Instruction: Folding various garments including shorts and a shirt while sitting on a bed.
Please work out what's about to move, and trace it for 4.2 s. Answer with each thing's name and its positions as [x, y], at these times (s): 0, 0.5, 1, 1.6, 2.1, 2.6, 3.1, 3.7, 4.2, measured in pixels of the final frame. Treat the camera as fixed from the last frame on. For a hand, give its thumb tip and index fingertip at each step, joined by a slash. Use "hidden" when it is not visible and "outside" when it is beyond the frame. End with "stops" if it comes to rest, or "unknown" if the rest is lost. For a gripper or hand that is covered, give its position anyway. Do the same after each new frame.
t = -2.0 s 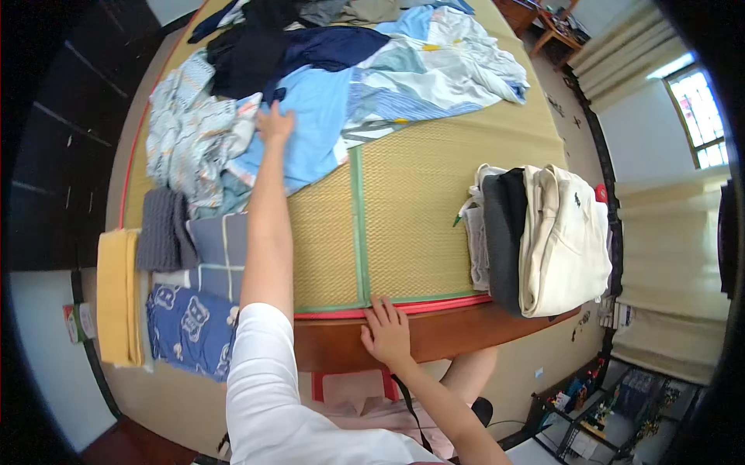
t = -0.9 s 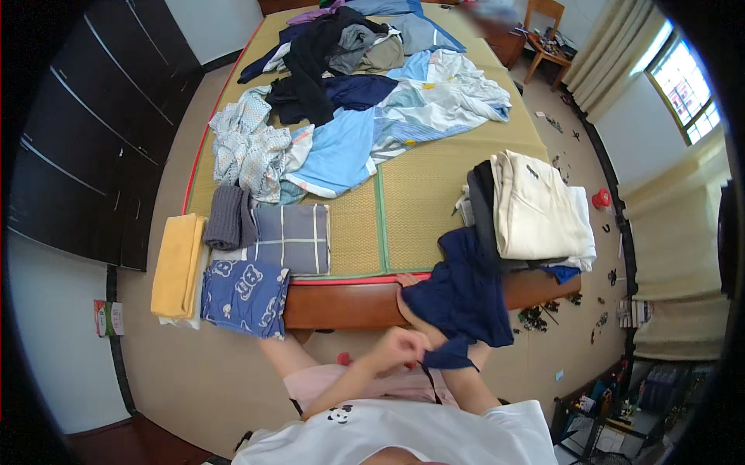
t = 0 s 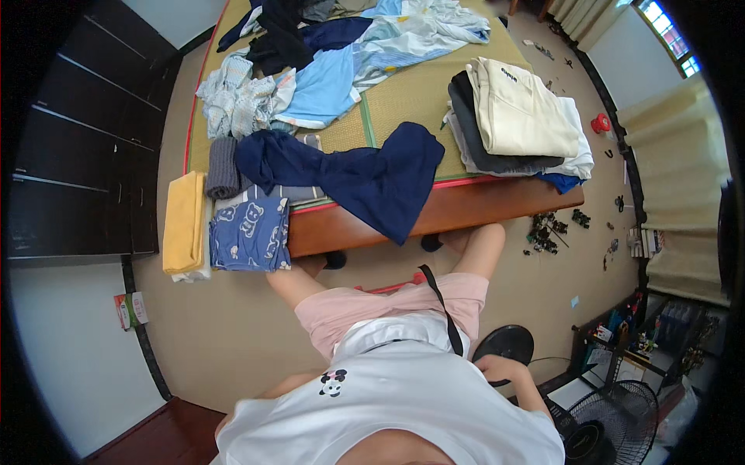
left hand: [328, 358]/[324, 358] [331, 363]/[328, 363] [337, 363]/[335, 364] [338, 362]/[338, 364] [342, 368]/[343, 371] [301, 344]/[305, 341] [412, 240]/[413, 226] unknown
right hand: [473, 378]/[469, 374] [464, 377]/[457, 374] [464, 378]/[459, 375] [462, 382]/[460, 380] [448, 348]/[450, 345] [472, 349]/[472, 350] [423, 302]/[421, 294] [470, 313]/[470, 310] [456, 317]/[458, 314]

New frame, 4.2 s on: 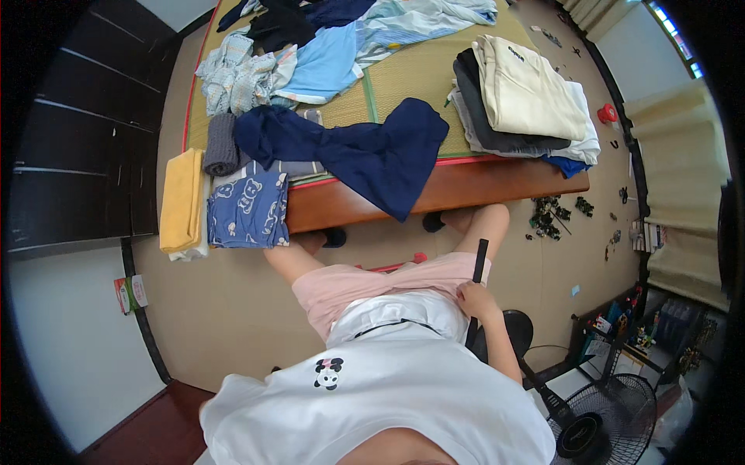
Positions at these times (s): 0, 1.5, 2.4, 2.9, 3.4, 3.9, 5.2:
navy blue trousers: [356, 151] [356, 151] [368, 153] [359, 167] [364, 183] [358, 191] [374, 218]
right hand: [459, 299]/[460, 295] [445, 290]/[450, 285] [412, 200]/[418, 196] [383, 255]/[384, 245] [432, 204]/[409, 203] [400, 225]/[402, 204] [462, 236]/[449, 201]

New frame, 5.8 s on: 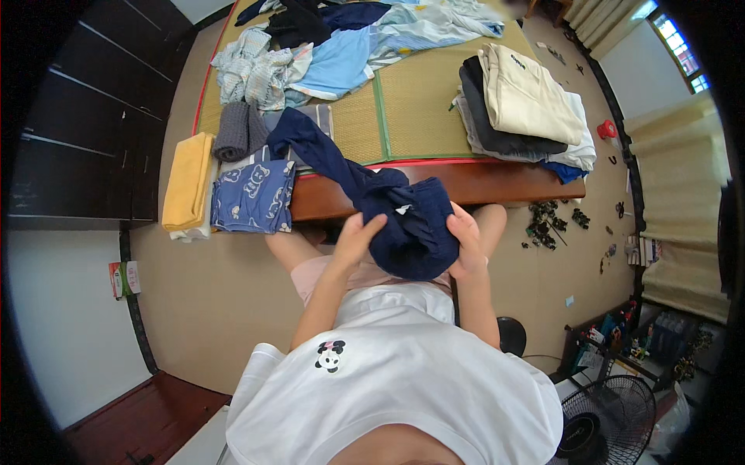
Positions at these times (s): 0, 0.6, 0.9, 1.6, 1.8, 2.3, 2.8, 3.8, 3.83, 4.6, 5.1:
navy blue trousers: [393, 215] [381, 209] [378, 214] [376, 210] [377, 212] [373, 208] [374, 206] [367, 203] [367, 204] [371, 203] [382, 199]
left hand: [386, 221]/[390, 219] [349, 219]/[354, 212] [371, 230]/[368, 229] [375, 236]/[371, 240] [375, 239]/[372, 240] [382, 239]/[375, 242] [385, 246]/[379, 249] [370, 217]/[361, 215] [368, 215]/[360, 211] [376, 163]/[380, 147] [346, 176]/[346, 165]
right hand: [445, 221]/[428, 199] [449, 211]/[441, 195] [424, 217]/[421, 202] [406, 230]/[411, 222] [402, 234]/[410, 228] [396, 240]/[400, 231] [392, 246]/[395, 226] [414, 213]/[405, 188] [414, 214]/[404, 191] [372, 254]/[356, 230] [424, 231]/[433, 222]

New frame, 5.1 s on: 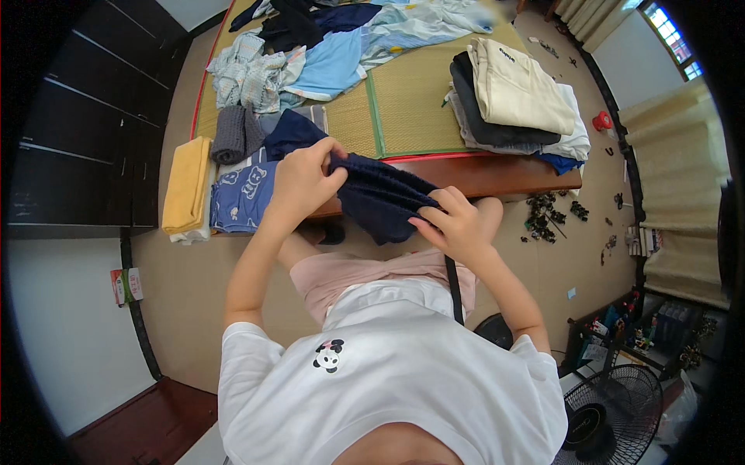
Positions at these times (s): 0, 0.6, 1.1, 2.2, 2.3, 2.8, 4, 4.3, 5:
navy blue trousers: [375, 192] [384, 198] [393, 184] [395, 186] [389, 184] [385, 189] [423, 130] [453, 130] [470, 138]
left hand: [339, 170]/[339, 160] [343, 194]/[353, 179] [366, 178]/[364, 150] [366, 179]/[378, 151] [360, 177]/[371, 151] [358, 182]/[368, 155] [362, 167]/[360, 167] [385, 185]/[387, 190] [413, 181]/[408, 159]
right hand: [417, 222]/[426, 213] [438, 210]/[450, 206] [459, 177]/[471, 175] [473, 176]/[490, 175] [471, 179]/[473, 160] [469, 189]/[450, 167] [520, 94]/[524, 68] [547, 91]/[555, 68] [560, 111]/[565, 83]

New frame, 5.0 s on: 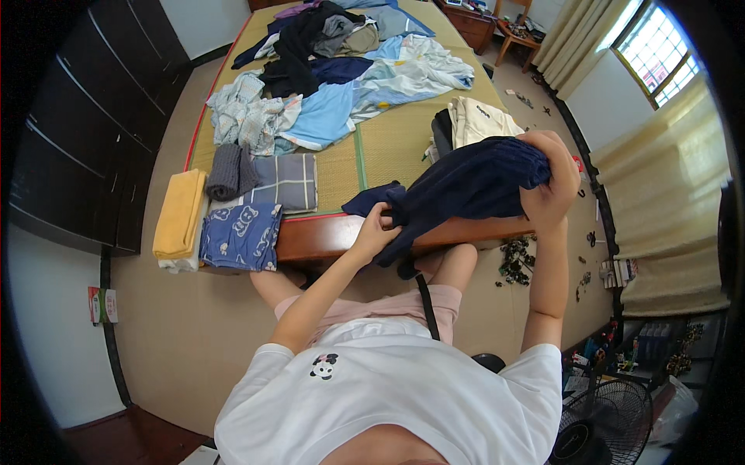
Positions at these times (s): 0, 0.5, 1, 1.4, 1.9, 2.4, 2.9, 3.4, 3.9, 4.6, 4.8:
navy blue trousers: [448, 188] [434, 196] [423, 125] [426, 140] [445, 170] [443, 172] [441, 138] [439, 88] [450, 101] [436, 113] [394, 197]
left hand: [395, 228]/[391, 209] [350, 203]/[359, 193] [324, 116]/[333, 102] [322, 163]/[338, 156] [390, 223]/[387, 212] [351, 183]/[356, 162] [334, 102]/[339, 84] [300, 65]/[305, 57] [324, 91]/[323, 80] [325, 101]/[331, 94] [323, 189]/[329, 185]
right hand: [521, 161]/[525, 138] [525, 165]/[532, 145] [530, 99]/[545, 84] [526, 104]/[530, 80] [534, 138]/[531, 111] [545, 145]/[550, 122] [552, 69]/[560, 52] [568, 22]/[576, 7] [565, 20]/[574, 4] [508, 127]/[503, 106] [424, 256]/[420, 248]

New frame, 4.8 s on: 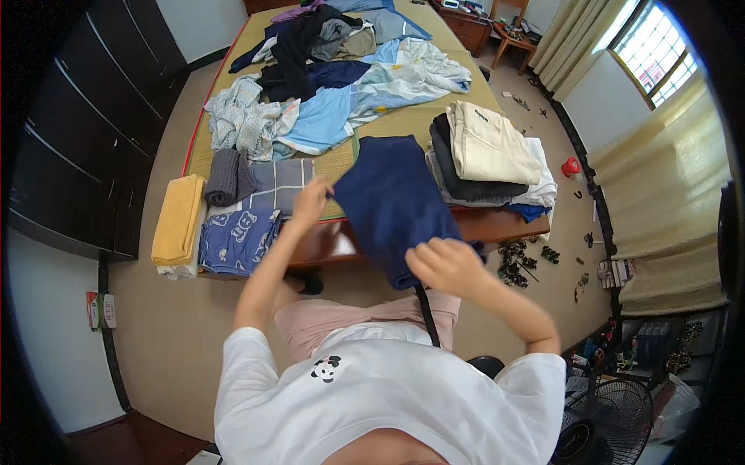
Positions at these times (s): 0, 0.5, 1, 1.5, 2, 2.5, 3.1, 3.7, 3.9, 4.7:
navy blue trousers: [393, 203] [381, 230] [380, 236] [377, 218] [380, 221] stops
left hand: [321, 195]/[327, 191] [384, 319]/[388, 284] [375, 320]/[384, 310] [364, 224]/[354, 217] [346, 273]/[332, 260] [338, 283]/[327, 274] [336, 280]/[329, 272] [349, 278]/[343, 270] [354, 279]/[356, 269] [330, 271]/[322, 271]
right hand: [426, 264]/[422, 256] [388, 305]/[385, 296] [417, 323]/[409, 296] [407, 222]/[417, 213] [407, 270]/[411, 266] [413, 276]/[411, 274] [403, 276]/[405, 269] [409, 272]/[408, 271] [408, 277]/[408, 273] [414, 275]/[415, 269]

